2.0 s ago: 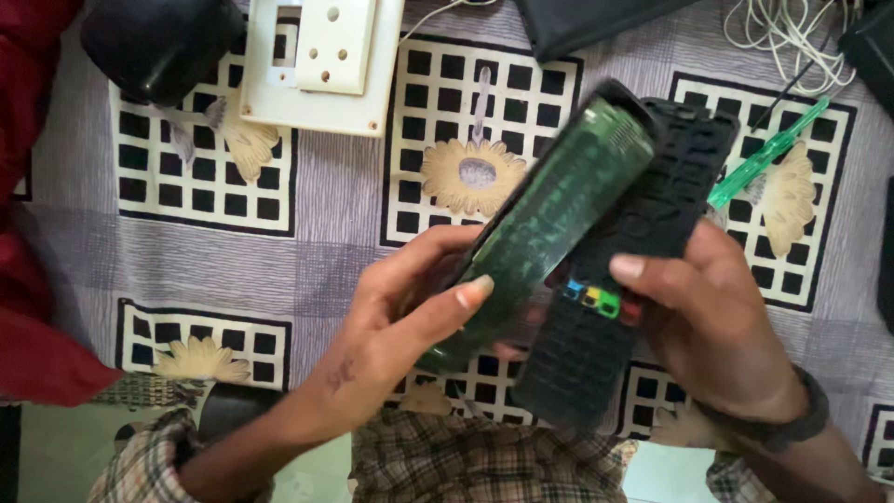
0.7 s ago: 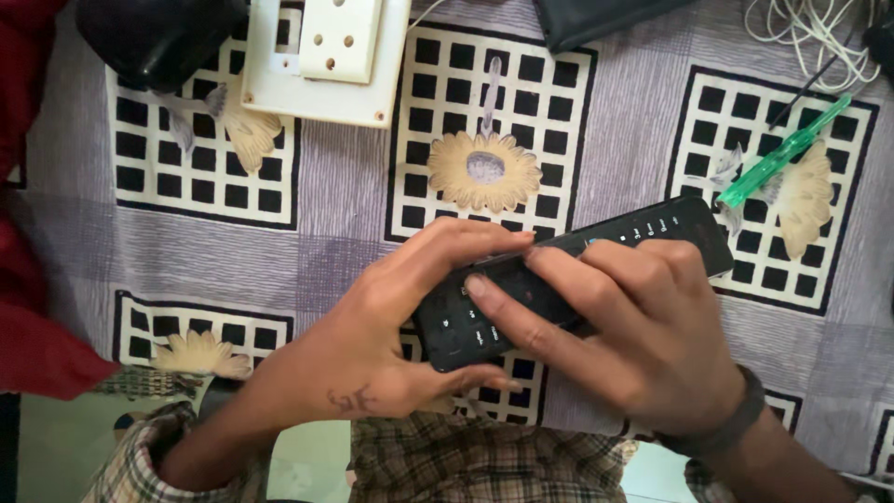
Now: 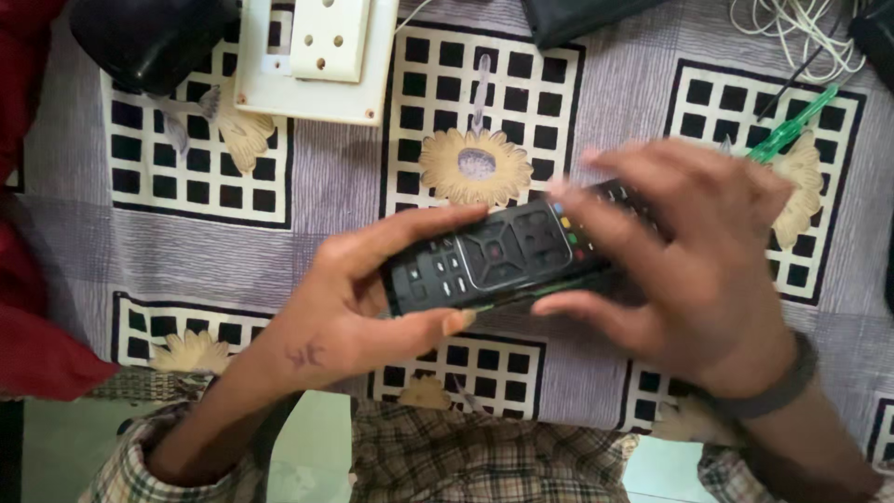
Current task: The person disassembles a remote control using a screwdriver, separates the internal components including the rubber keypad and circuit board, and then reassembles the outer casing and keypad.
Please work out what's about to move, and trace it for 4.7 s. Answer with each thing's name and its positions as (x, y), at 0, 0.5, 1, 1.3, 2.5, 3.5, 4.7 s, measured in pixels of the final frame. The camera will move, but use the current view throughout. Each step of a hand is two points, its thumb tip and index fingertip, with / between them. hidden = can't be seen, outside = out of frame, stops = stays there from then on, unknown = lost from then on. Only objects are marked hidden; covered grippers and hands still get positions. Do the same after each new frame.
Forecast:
black remote back casing with green circuit board: (520, 286) (529, 261) (527, 250) (517, 247) (512, 244) (520, 234) (515, 231)
black remote front casing with keypad: (520, 249) (529, 225) (528, 215) (515, 208) (514, 218) (520, 202) (519, 198)
left hand: (452, 331)/(476, 216) (459, 298)/(463, 187) (457, 290)/(459, 186) (440, 282)/(430, 169) (443, 273)/(445, 215) (436, 271)/(429, 193) (432, 276)/(432, 181)
right hand: (537, 312)/(540, 211) (573, 283)/(609, 179) (585, 268)/(615, 169) (576, 266)/(635, 139) (600, 260)/(629, 156) (628, 237)/(635, 146) (615, 258)/(632, 146)

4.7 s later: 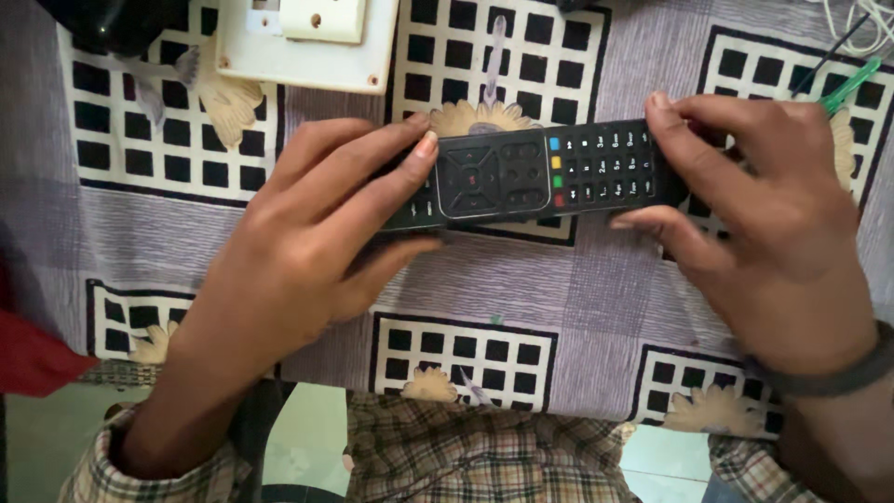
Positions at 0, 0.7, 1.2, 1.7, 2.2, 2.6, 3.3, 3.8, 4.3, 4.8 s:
black remote back casing with green circuit board: (520, 210) (517, 193) (521, 215) (525, 220) (526, 227) (531, 236) (531, 262) (540, 266) (538, 268) (531, 221)
black remote front casing with keypad: (524, 173) (518, 157) (522, 185) (522, 183) (534, 195) (536, 204) (529, 226) (549, 229) (546, 231) (533, 190)
left hand: (429, 259)/(429, 154) (387, 209)/(363, 136) (380, 205)/(380, 190) (379, 210)/(380, 214) (443, 253)/(417, 216) (490, 234)/(478, 187) (492, 251)/(504, 222) (479, 264)/(509, 211) (474, 264)/(503, 228) (456, 239)/(464, 181)
right hand: (625, 238)/(650, 114) (639, 207)/(678, 148) (651, 228)/(691, 177) (640, 190)/(663, 172) (581, 224)/(616, 177) (572, 240)/(607, 201) (546, 264)/(570, 194) (568, 262)/(550, 223) (569, 261)/(554, 227) (595, 217)/(625, 176)

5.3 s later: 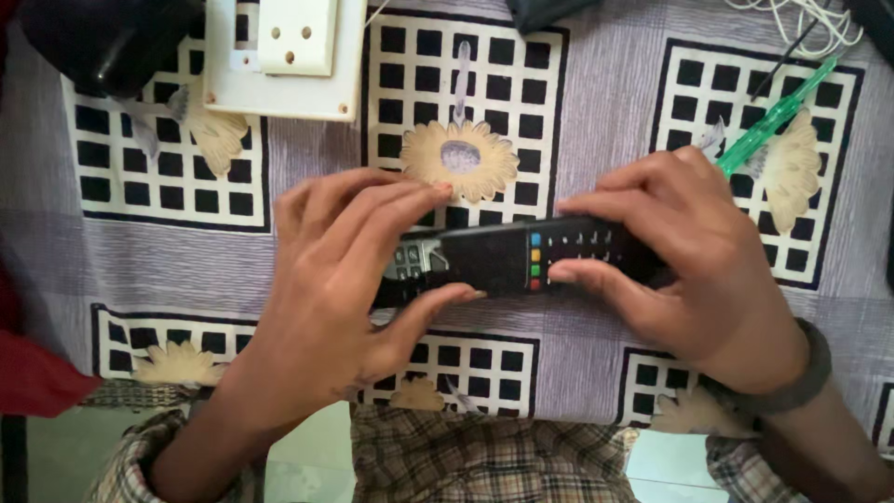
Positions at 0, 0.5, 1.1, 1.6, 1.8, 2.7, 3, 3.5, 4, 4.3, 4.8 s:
black remote back casing with green circuit board: (503, 272) (511, 263) (517, 268) (514, 227) (500, 239) (494, 285) (333, 130) hidden hidden hidden hidden
black remote front casing with keypad: (506, 260) (511, 287) (520, 293) (516, 241) (503, 251) (494, 301) (340, 118) hidden hidden hidden hidden
black remote control with grey buttons: hidden hidden hidden hidden hidden hidden outside outside outside hidden (835, 207)
green screwdriver: (774, 119) (774, 119) (774, 119) (774, 119) (774, 119) (774, 119) (774, 119) (774, 119) (774, 119) (774, 119) outside
left hand: (465, 301)/(432, 204) (483, 313)/(471, 239) (474, 300)/(477, 250) (444, 278)/(436, 227) (439, 307)/(443, 236) (407, 373)/(394, 250) (140, 175)/(232, 190) outside outside outside (700, 124)/(704, 55)
right hand: (555, 279)/(579, 205) (560, 291)/(570, 236) (544, 260)/(540, 231) (598, 223)/(600, 172) (599, 235)/(602, 188) (653, 237)/(576, 195) (697, 197)/(590, 160) (567, 281)/(575, 215) (605, 204)/(642, 117) (642, 213)/(640, 145) outside

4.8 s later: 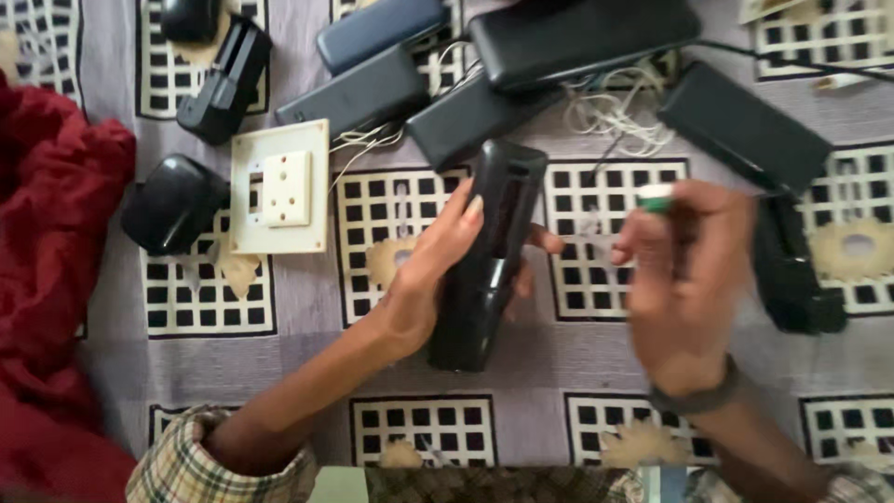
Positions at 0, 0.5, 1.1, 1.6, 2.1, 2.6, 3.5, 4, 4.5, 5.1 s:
black remote control with grey buttons: (486, 256) (434, 262) (398, 265) (397, 267) (400, 254) (394, 238) (387, 279) (389, 278) (386, 281) (386, 286)
green screwdriver: (651, 210) (686, 253) (643, 296) (640, 316) (639, 309) (641, 295) (616, 318) (610, 308) (582, 299) (571, 265)
left hand: (478, 223)/(512, 180) (453, 311)/(491, 168) (405, 302)/(469, 204) (402, 307)/(466, 203) (440, 298)/(463, 193) (449, 263)/(421, 175) (472, 279)/(426, 247) (473, 273)/(426, 249) (484, 275)/(418, 258) (487, 283)/(416, 270)
right hand: (651, 210)/(663, 197) (736, 262)/(717, 241) (665, 305)/(683, 274) (661, 331)/(679, 295) (666, 332)/(696, 291) (670, 302)/(674, 264) (610, 323)/(615, 289) (611, 319)/(620, 269) (564, 300)/(579, 281) (551, 256)/(584, 245)

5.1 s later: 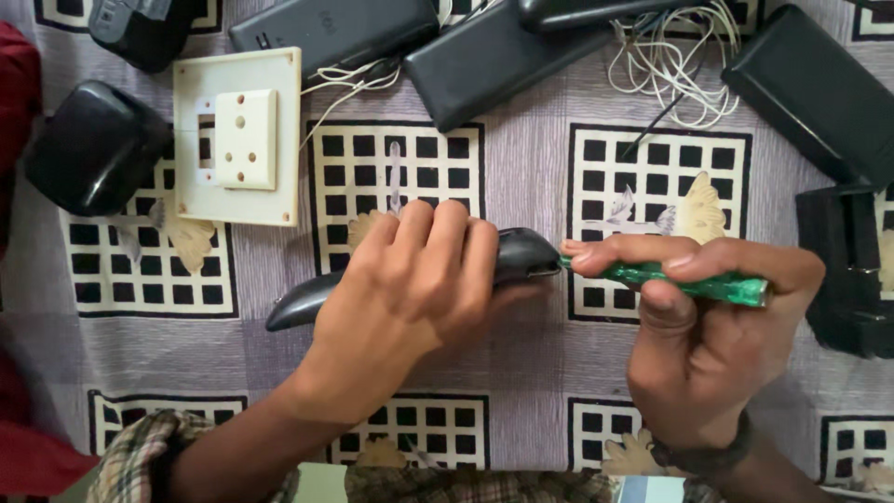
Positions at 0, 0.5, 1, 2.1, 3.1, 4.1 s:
green screwdriver: (657, 277) (666, 251) (740, 299) (709, 337) (701, 357) (664, 327)
left hand: (537, 282)/(449, 256) (538, 295)/(454, 251) (463, 254)/(470, 248) (489, 257)/(465, 257) (479, 255)/(460, 259) (471, 259)/(457, 268)
right hand: (651, 275)/(693, 262) (684, 253)/(680, 245) (761, 308)/(764, 269) (726, 369)/(771, 317) (695, 390)/(720, 351) (708, 362)/(689, 309)

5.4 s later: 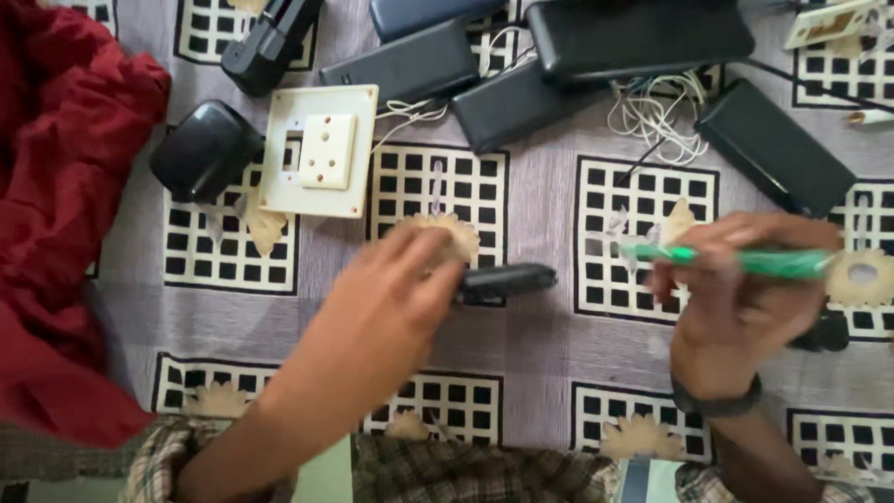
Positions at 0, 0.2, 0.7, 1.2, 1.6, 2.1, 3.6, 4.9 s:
black remote control with grey buttons: (440, 288) (448, 292) (456, 294) (463, 316) (469, 321) (460, 309) (434, 352) (506, 266)
green screwdriver: (719, 258) (650, 267) (645, 356) (627, 381) (589, 391) (554, 379) (682, 384) (677, 337)
left hand: (436, 312)/(463, 262) (430, 314)/(451, 271) (438, 313)/(451, 272) (458, 309)/(464, 277) (516, 344)/(477, 280) (504, 340)/(465, 269) (434, 378)/(431, 283) (514, 417)/(490, 340)
right hand: (746, 249)/(767, 231) (653, 258)/(695, 248) (628, 356)/(629, 332) (605, 385)/(595, 362) (561, 392)/(550, 349) (540, 384)/(525, 347) (675, 379)/(712, 335) (669, 345)/(691, 321)

